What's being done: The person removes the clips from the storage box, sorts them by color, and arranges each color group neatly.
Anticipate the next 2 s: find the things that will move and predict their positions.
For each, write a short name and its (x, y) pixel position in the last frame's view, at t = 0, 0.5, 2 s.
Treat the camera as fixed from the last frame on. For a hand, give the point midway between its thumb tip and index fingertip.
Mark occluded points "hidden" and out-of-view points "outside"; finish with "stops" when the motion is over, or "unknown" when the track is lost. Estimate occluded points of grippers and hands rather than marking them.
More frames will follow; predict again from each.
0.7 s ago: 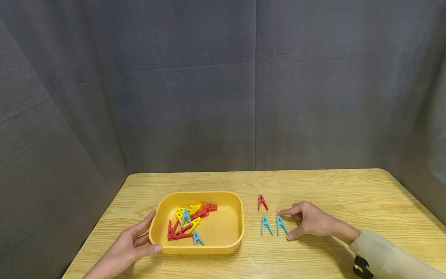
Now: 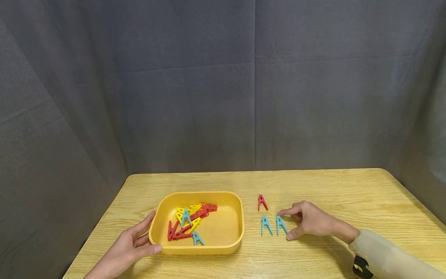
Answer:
right hand: (279, 220) (279, 220) (232, 202)

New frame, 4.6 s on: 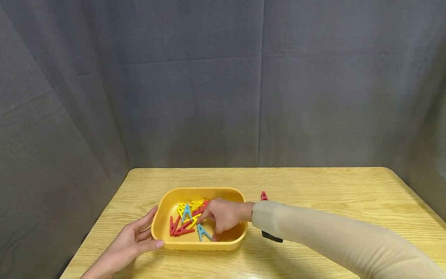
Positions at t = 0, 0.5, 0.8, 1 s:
right hand: (206, 228) (205, 227) (204, 223) (207, 219)

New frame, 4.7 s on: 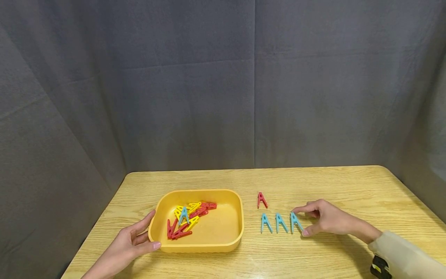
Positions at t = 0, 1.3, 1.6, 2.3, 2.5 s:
right hand: (294, 216) (292, 217) (292, 217) (284, 207) (272, 205)

